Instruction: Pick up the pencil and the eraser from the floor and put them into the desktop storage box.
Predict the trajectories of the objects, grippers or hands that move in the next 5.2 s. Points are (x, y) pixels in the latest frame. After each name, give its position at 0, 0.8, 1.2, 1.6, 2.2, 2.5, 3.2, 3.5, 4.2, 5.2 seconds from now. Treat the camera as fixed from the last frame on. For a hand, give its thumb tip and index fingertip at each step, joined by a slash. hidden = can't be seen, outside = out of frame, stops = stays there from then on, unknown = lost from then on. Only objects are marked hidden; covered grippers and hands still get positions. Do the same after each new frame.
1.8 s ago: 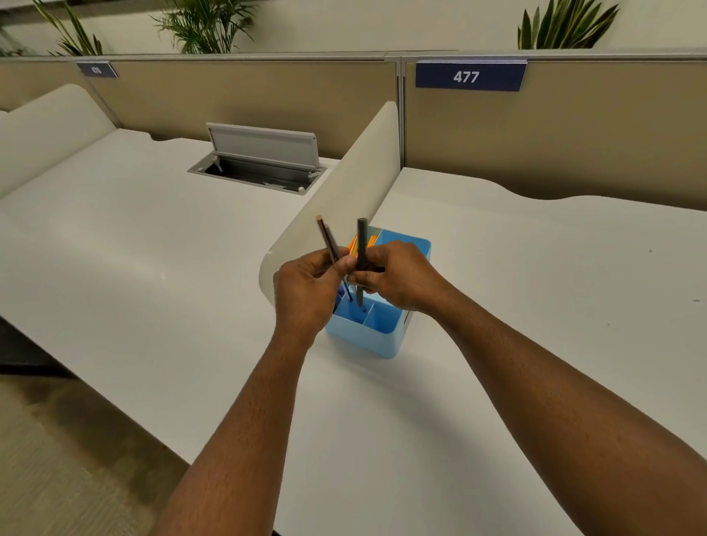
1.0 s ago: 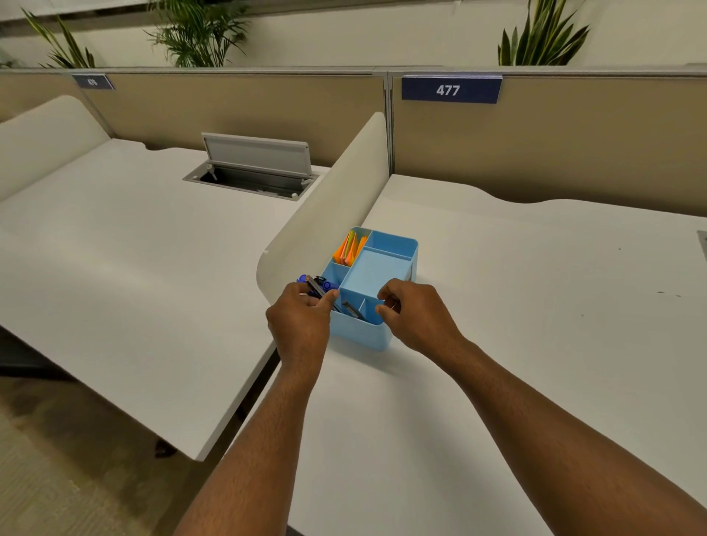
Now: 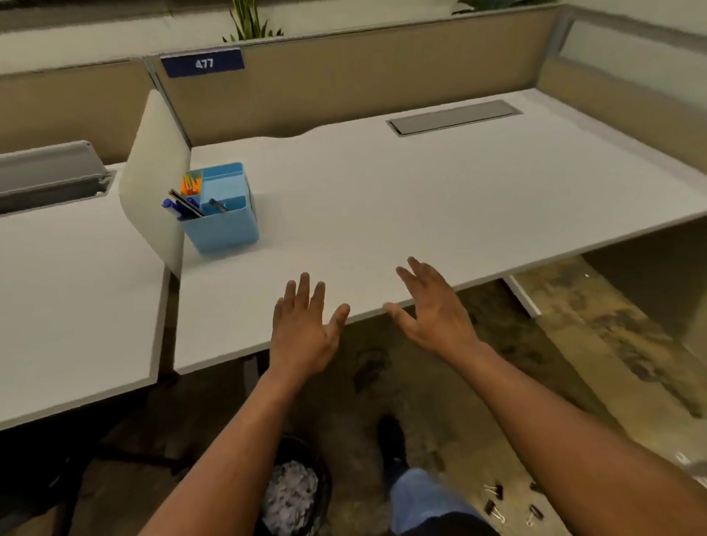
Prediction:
short pencil: hidden outside outside outside outside outside (527, 497) (532, 476) (359, 363) (197, 182)
eraser in blue sleeve: hidden outside outside outside outside outside (553, 486) (588, 457) (409, 329) (263, 190)
left hand: (348, 309)/(325, 280) (564, 409)/(528, 361) (592, 443)/(567, 415) (537, 502)/(524, 495) outside outside (521, 495)/(524, 492) (528, 473)/(531, 472) (354, 352)/(346, 341) (198, 183)/(193, 178)
right hand: (393, 306)/(407, 268) (634, 425)/(661, 393) (672, 457)/(672, 439) (589, 511)/(585, 502) outside/(492, 533) outside/(495, 534) (554, 497)/(549, 475) (594, 473)/(582, 445) (405, 344)/(397, 316) (258, 191)/(256, 177)

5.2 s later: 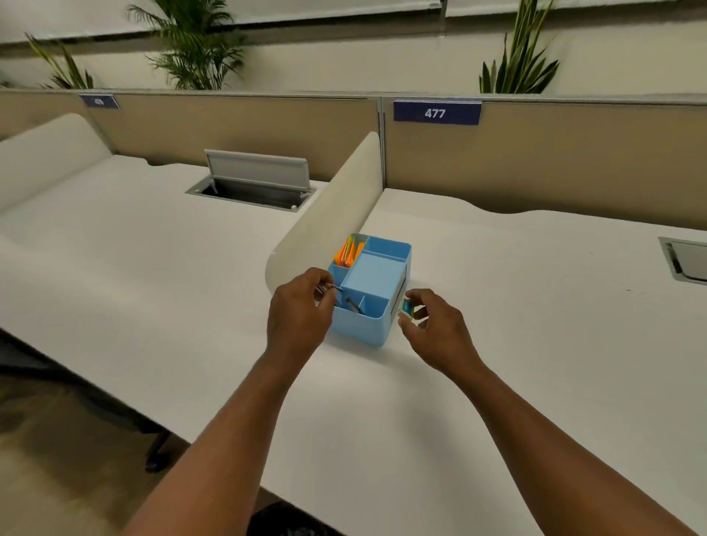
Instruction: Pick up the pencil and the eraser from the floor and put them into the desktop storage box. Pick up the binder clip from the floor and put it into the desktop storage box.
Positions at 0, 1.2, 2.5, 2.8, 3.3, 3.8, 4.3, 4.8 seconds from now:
left hand: (332, 288)/(330, 279) (332, 306)/(328, 263) outside outside unknown
right hand: (398, 312)/(407, 290) (386, 259)/(397, 247) outside outside unknown

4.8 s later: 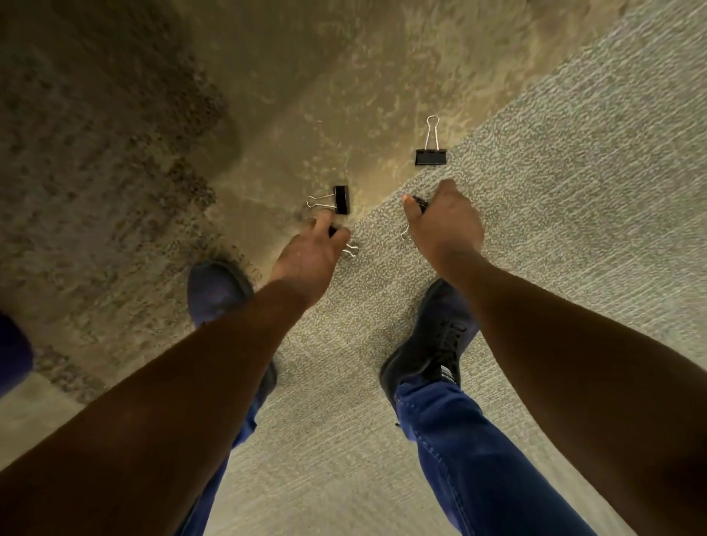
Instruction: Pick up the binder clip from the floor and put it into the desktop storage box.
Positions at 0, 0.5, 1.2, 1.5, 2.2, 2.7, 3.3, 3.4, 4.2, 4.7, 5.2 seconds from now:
black binder clip: (339, 200) (339, 200) (344, 205) (318, 187) hidden hidden hidden hidden hidden hidden hidden
black binder clip: (337, 236) (319, 184) hidden hidden hidden hidden hidden hidden hidden hidden hidden
black binder clip: (431, 156) (431, 156) (426, 155) (410, 189) hidden hidden hidden hidden hidden hidden hidden
black binder clip: (420, 206) (457, 182) (444, 203) (437, 216) hidden hidden hidden hidden hidden hidden hidden
left hand: (316, 255)/(340, 231) (319, 198)/(328, 197) (348, 214)/(340, 190) (311, 169)/(318, 187) unknown
right hand: (412, 195)/(442, 193) (456, 160)/(447, 176) (409, 157)/(446, 151) (409, 179)/(406, 196) unknown

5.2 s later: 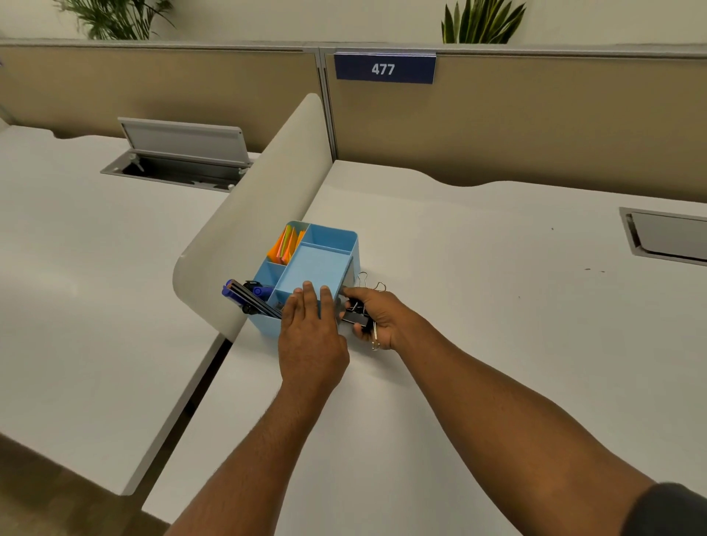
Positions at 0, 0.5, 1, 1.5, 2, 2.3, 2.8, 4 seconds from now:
left hand: (340, 326)/(320, 280) (356, 319)/(322, 280) (357, 329)/(319, 274) (354, 330)/(313, 276) (352, 332)/(316, 278) (349, 331)/(316, 279) (349, 332)/(316, 279) (346, 337)/(312, 277)
right hand: (341, 289)/(340, 299) (380, 290)/(373, 304) (410, 234)/(387, 236) (373, 234)/(363, 238) (371, 262)/(362, 249) (349, 274)/(358, 265) (359, 296)/(361, 281) (359, 285)/(354, 282)

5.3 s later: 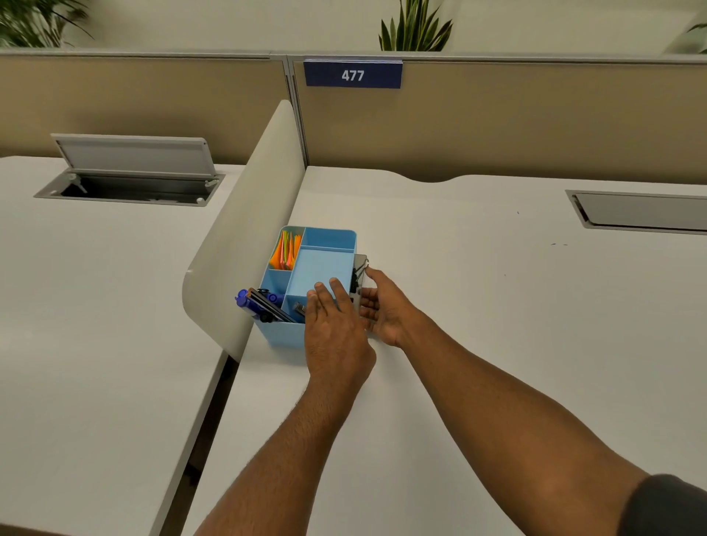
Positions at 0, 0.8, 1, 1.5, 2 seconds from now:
right hand: (365, 270)/(351, 295) (378, 256)/(377, 267) (378, 256)/(378, 280) (395, 264)/(390, 262) (352, 277)/(337, 286)

